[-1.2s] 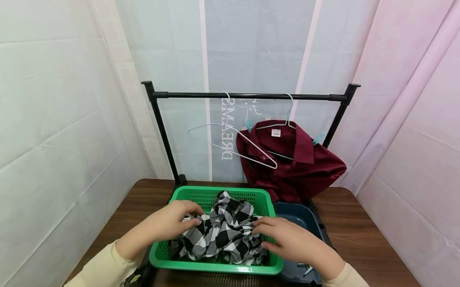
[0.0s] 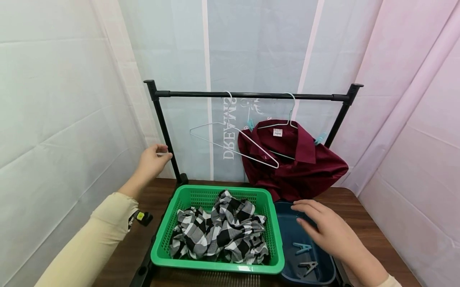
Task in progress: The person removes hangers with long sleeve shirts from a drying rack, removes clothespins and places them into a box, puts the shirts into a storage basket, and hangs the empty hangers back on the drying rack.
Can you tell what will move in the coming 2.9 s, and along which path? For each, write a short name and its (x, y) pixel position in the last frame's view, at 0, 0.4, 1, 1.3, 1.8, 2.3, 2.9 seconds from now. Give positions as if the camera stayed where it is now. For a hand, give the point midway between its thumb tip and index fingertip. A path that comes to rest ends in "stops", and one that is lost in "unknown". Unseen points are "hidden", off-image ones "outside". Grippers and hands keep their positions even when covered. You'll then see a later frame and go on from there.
left hand: (170, 150) (166, 136) (170, 136) (170, 138) (171, 139) stops
right hand: (298, 218) (308, 207) (318, 200) (329, 186) (339, 153) (327, 154) (330, 149)

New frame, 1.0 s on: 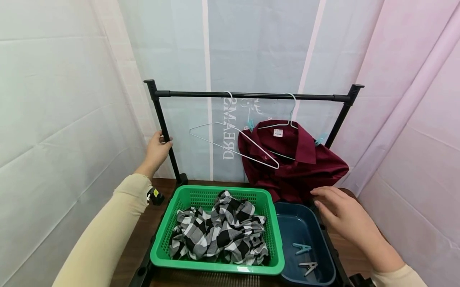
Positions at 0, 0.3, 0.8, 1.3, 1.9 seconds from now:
right hand: (319, 201) (329, 186) (339, 153) (327, 154) (331, 150)

